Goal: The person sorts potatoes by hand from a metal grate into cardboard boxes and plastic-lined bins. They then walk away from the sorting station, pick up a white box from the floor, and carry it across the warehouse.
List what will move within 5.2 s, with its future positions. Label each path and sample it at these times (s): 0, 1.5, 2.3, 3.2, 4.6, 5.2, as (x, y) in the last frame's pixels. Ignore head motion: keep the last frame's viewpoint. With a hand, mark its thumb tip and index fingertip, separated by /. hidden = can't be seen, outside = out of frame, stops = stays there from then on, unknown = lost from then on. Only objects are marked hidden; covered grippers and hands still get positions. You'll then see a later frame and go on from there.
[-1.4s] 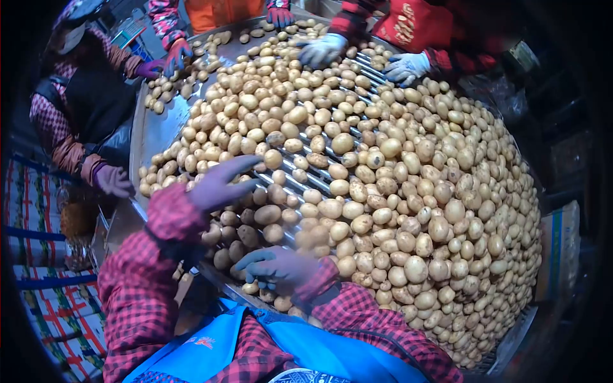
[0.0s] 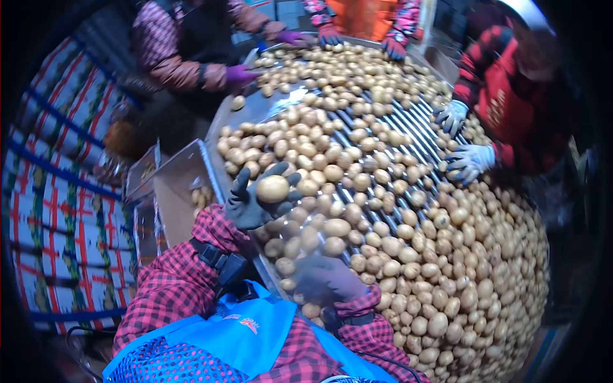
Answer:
large oval potato: (273, 189) (310, 178) hidden hidden hidden hidden
left hand: (249, 165)/(287, 162) (301, 160)/(321, 164) (360, 186)/(372, 162) (340, 193)/(349, 184) (373, 192)/(381, 190) (379, 207)/(383, 200)
right hand: (306, 273)/(295, 268) (301, 276)/(290, 268) (303, 274)/(291, 269) (306, 271)/(294, 265) (313, 254)/(302, 257) (310, 253)/(301, 256)

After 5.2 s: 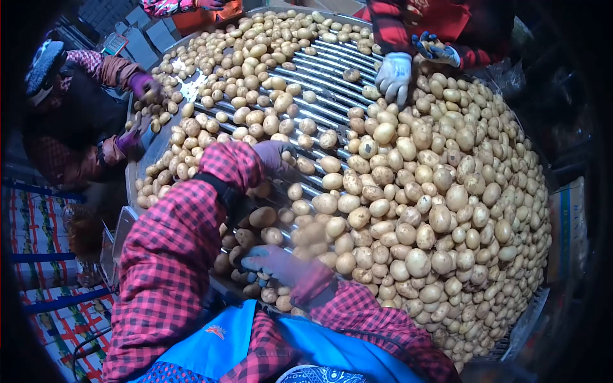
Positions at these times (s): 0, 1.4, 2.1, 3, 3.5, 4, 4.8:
left hand: (291, 173)/(294, 163) (196, 269)/(198, 254) (94, 287)/(93, 282) (188, 233)/(177, 221) (185, 234)/(177, 222) stops
right hand: (241, 257)/(237, 263) (214, 281)/(205, 255) (256, 273)/(243, 258) (354, 163)/(393, 150) (317, 248)/(337, 200) (346, 230)/(354, 181) (244, 196)/(249, 154)

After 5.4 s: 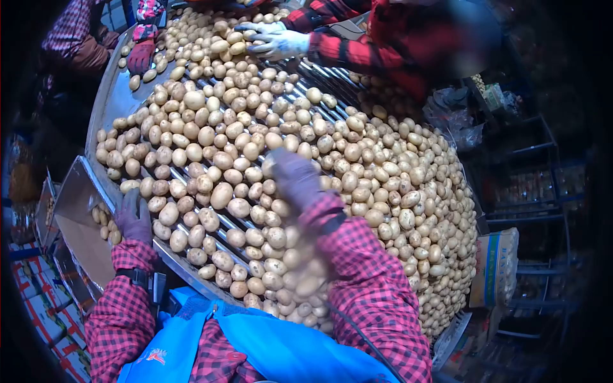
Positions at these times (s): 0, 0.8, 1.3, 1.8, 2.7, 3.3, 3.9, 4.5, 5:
handful of small potatoes: hidden hidden hidden hidden (221, 225) (215, 216) stops
left hand: (140, 201)/(136, 189) (144, 201)/(137, 188) (145, 203)/(138, 188) (211, 177)/(231, 172) (221, 217)/(238, 195) (212, 207)/(227, 180) (212, 199)/(228, 185) (212, 208)/(227, 190) (217, 217)/(227, 193)
right hand: (278, 172)/(273, 154) (313, 164)/(319, 146) (306, 161)/(315, 155) (297, 171)/(302, 148) (300, 159)/(298, 151) (265, 179)/(268, 161) (275, 140)/(282, 125) (264, 148)/(266, 124) (269, 140)/(266, 136)

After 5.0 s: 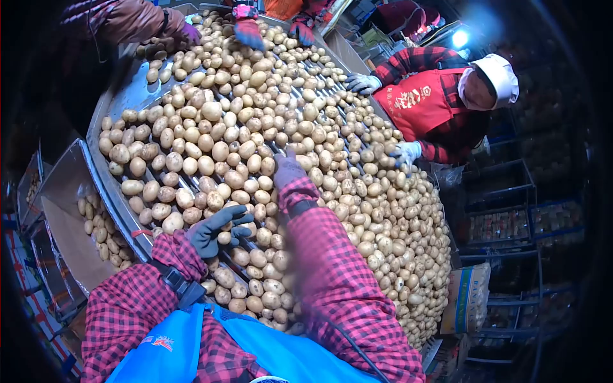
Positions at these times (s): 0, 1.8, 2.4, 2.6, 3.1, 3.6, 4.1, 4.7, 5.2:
handful of small potatoes: (225, 234) (32, 215) hidden hidden hidden hidden hidden hidden hidden
large pale blotchy potato: hidden hidden (230, 214) (230, 214) (230, 214) (159, 199) (127, 260) hidden hidden
left hand: (232, 235)/(244, 213) (19, 225)/(23, 211) (157, 222)/(153, 197) (166, 220)/(164, 198) (194, 167)/(195, 136) (141, 179)/(174, 177) (116, 256)/(128, 243) (112, 236)/(107, 213) (212, 234)/(227, 210)
right hand: (281, 166)/(277, 161) (251, 247)/(242, 231) (339, 232)/(370, 216) (329, 188)/(359, 180) (282, 235)/(302, 200) (322, 235)/(351, 213) (261, 238)/(271, 210) (283, 302)/(302, 270) (251, 243)/(259, 220)

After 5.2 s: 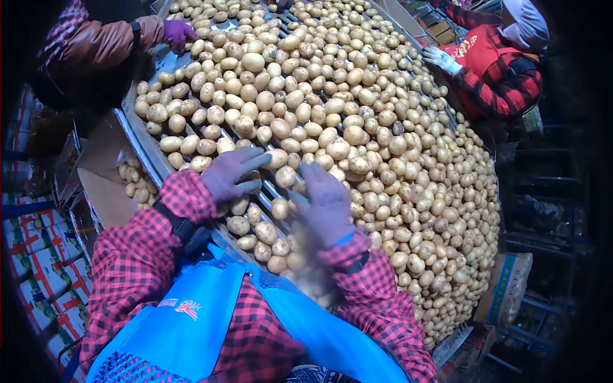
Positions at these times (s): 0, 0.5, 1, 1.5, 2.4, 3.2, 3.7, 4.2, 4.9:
long oval potato: (274, 159) (249, 180) (237, 199) (204, 208) (120, 219) (120, 228) hidden hidden hidden
round potato: hidden hidden (328, 139) (245, 179) (116, 196) hidden hidden hidden hidden
left hand: (254, 186)/(270, 160) (219, 168)/(252, 170) (239, 203)/(247, 173) (223, 212)/(221, 183) (108, 200)/(121, 189) (99, 227)/(111, 193) (214, 225)/(217, 184) (209, 176)/(204, 142) (274, 265)/(296, 245)
right hand: (295, 196)/(304, 170) (245, 195)/(251, 160) (322, 147)/(333, 133) (239, 180)/(237, 156) (204, 209)/(203, 193) (210, 223)/(209, 203) (248, 244)/(255, 201) (296, 190)/(321, 149) (335, 245)/(354, 211)

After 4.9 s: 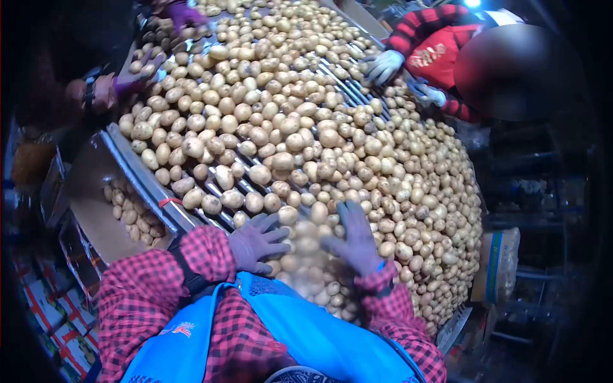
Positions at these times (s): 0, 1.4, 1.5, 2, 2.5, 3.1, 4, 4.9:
handful of small potatoes: hidden hidden hidden hidden (266, 210) (257, 220) hidden hidden
left hand: (269, 268)/(288, 246) (274, 231)/(277, 208) (273, 232)/(277, 208) (267, 230)/(259, 218) (262, 196)/(281, 197) (254, 205)/(273, 195) (264, 216)/(271, 194) (56, 181)/(60, 176)
right hand: (325, 241)/(338, 207) (307, 190)/(312, 180) (307, 193)/(312, 183) (311, 193)/(312, 189) (303, 206)/(305, 183) (307, 181)/(315, 177) (266, 206)/(265, 183) (308, 235)/(314, 210)

